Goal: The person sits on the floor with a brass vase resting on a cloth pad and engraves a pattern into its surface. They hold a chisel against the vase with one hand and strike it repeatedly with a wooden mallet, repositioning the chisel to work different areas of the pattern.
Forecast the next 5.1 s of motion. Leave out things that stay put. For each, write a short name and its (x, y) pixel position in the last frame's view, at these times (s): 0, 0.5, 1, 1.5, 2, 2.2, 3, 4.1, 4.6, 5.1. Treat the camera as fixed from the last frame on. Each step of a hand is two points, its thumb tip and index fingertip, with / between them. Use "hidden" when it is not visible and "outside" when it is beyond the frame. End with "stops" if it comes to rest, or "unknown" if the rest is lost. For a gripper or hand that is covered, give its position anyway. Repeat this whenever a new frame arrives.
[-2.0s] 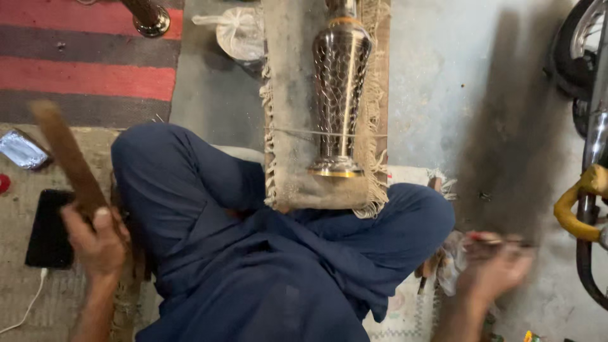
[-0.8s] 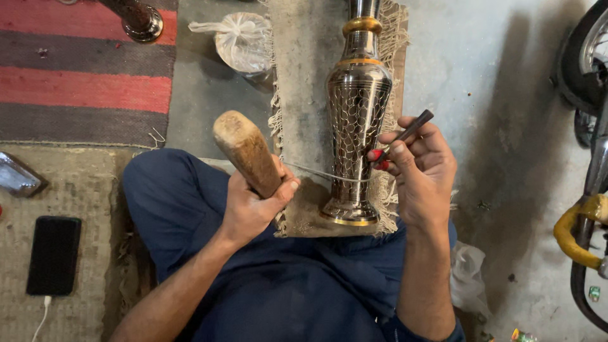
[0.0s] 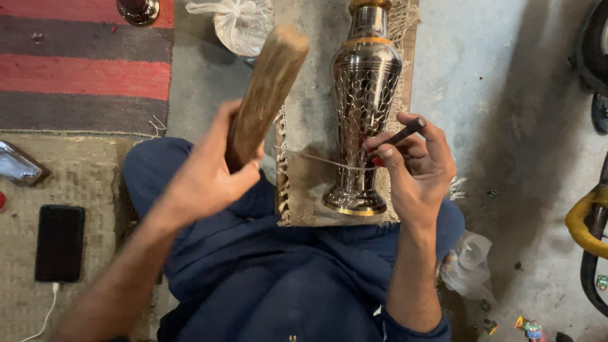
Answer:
wooden mallet stick: (263, 100) (460, 41) (402, 26) (521, 12) (506, 7) (479, 13) outside (280, 104) (279, 133) (271, 114)
metal chisel: (397, 138) (465, 122) (484, 122) (479, 113) (487, 108) (501, 107) (537, 104) (442, 110) (373, 129) (371, 141)
left hand: (263, 160)/(259, 105) (388, 72)/outside (417, 33)/outside (427, 47)/outside (426, 18)/outside (444, 17)/outside (470, 8)/outside (329, 164)/(324, 101) (271, 181)/(265, 141) (266, 167)/(266, 105)
right hand: (384, 143)/(405, 115) (450, 128)/(472, 102) (466, 130)/(485, 107) (460, 124)/(486, 96) (469, 119)/(495, 90) (482, 118)/(506, 89) (516, 116)/(539, 85) (432, 124)/(441, 87) (375, 150)/(376, 111) (379, 161)/(375, 126)

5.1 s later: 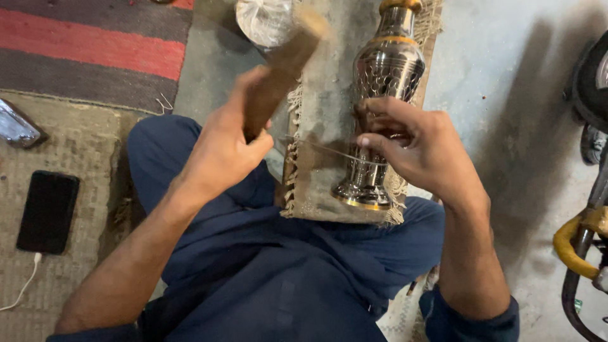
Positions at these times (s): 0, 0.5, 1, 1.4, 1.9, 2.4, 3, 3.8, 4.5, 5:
wooden mallet stick: (275, 84) (282, 74) (291, 73) (294, 66) (292, 88) (310, 58) (308, 80) (373, 22) (394, 25) (371, 28)
metal chisel: (362, 122) (368, 111) (368, 108) (374, 109) (386, 112) (391, 113) (416, 106) (430, 103) (431, 97) (438, 96)
left hand: (264, 133)/(273, 73) (266, 123)/(267, 66) (267, 116)/(286, 56) (273, 114)/(292, 54) (279, 112)/(313, 51) (285, 109)/(319, 43) (321, 138)/(322, 79) (331, 71)/outside (332, 51)/outside (352, 40)/outside
right hand: (366, 141)/(366, 109) (361, 130)/(374, 99) (361, 127)/(374, 94) (367, 129)/(379, 96) (377, 132)/(390, 98) (387, 133)/(393, 100) (408, 124)/(417, 88) (419, 116)/(434, 86) (421, 113)/(438, 80) (428, 111)/(444, 80)

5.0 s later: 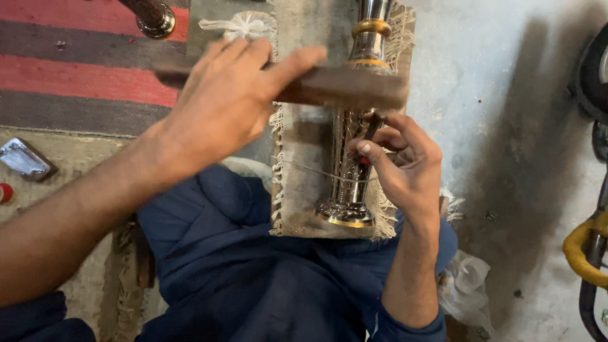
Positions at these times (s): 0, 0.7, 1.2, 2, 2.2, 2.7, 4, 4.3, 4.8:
wooden mallet stick: (283, 84) (274, 81) (224, 115) (259, 93) (271, 69) (277, 66) (259, 68) (268, 60) (233, 116)
metal chisel: (371, 131) (364, 135) (385, 129) (352, 123) (351, 121) (353, 116) (363, 113) (364, 108) (430, 118)
left hand: (272, 92)/(316, 50) (264, 98)/(289, 38) (261, 173)/(255, 120) (238, 122)/(254, 63) (246, 108)/(261, 42) (241, 95)/(278, 44) (244, 73)/(286, 30) (258, 73)/(287, 6) (217, 144)/(234, 98)
right hand: (363, 145)/(376, 117) (358, 147)/(368, 120) (377, 137)/(391, 107) (343, 137)/(354, 105) (343, 135)/(355, 102) (346, 131)/(356, 101) (354, 126)/(363, 91) (354, 120)/(366, 90) (420, 120)/(437, 100)

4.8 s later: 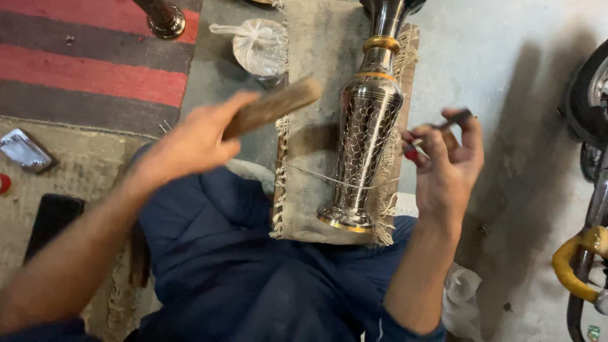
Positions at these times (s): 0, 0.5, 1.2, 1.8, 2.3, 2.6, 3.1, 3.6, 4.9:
wooden mallet stick: (252, 116) (221, 174) (221, 174) (237, 157) (264, 109) (302, 102) (252, 93) (261, 97) (321, 95)
metal chisel: (441, 127) (422, 166) (415, 174) (375, 164) (367, 158) (368, 157) (365, 156) (366, 155) (373, 152)
engraved brass vase with gold bands: (369, 114) (365, 121) (361, 119) (348, 111) stops
left hand: (234, 143)/(254, 99) (342, 250)/(350, 235) (351, 255)/(362, 244) (231, 181)/(235, 150) (238, 126)/(277, 78) (261, 106)/(315, 62) (271, 100)/(324, 74) (266, 96)/(316, 71) (260, 115)/(319, 62)
right hand: (432, 128)/(448, 111) (418, 168)/(436, 152) (406, 174)/(428, 164) (361, 164)/(385, 145) (355, 161)/(379, 149) (354, 158)/(378, 150) (354, 159)/(375, 150) (355, 162)/(379, 143) (361, 158)/(379, 139)

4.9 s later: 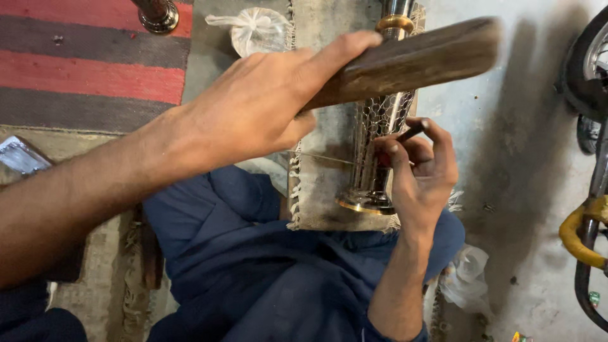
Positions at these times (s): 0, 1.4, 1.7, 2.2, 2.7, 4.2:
wooden mallet stick: (366, 76) (314, 51) (356, 43) (380, 48) outside outside
metal chisel: (407, 135) (407, 130) (418, 127) (417, 125) (411, 113) (426, 99)
left hand: (297, 103)/(364, 41) (306, 62)/(376, 22) (316, 64)/(383, 10) (327, 85)/(375, 16) (329, 42)/outside outside
right hand: (394, 142)/(413, 121) (394, 138)/(415, 113) (404, 132)/(431, 110) (403, 130)/(422, 107) (394, 122)/(420, 93) (408, 106)/(432, 78)

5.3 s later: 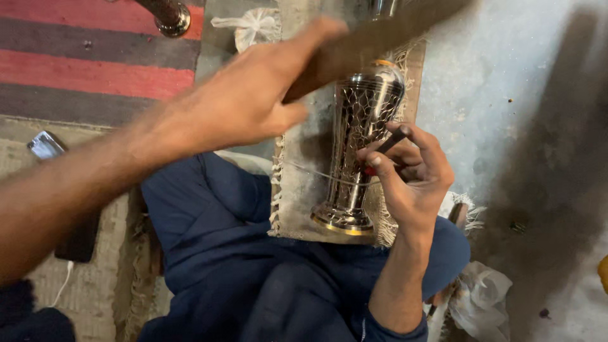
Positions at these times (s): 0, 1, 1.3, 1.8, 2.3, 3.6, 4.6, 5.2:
wooden mallet stick: (342, 59) (298, 76) (320, 74) (306, 70) (271, 74) (204, 172) (254, 92) (263, 67)
metal chisel: (389, 143) (389, 143) (390, 143) (394, 141) (391, 139) (357, 140) (354, 133) (357, 132)
left hand: (294, 103)/(336, 43) (278, 90)/(340, 45) (284, 77)/(345, 46) (280, 80)/(342, 40) (247, 87)/(299, 50) (278, 186)/(277, 169) (236, 114)/(262, 59) (241, 108)/(252, 37)
right hand: (375, 152)/(395, 123) (377, 154)/(395, 123) (377, 155)/(395, 124) (381, 150)/(401, 119) (386, 148)/(397, 120) (347, 151)/(359, 121) (343, 144)/(359, 113) (345, 144)/(362, 115)

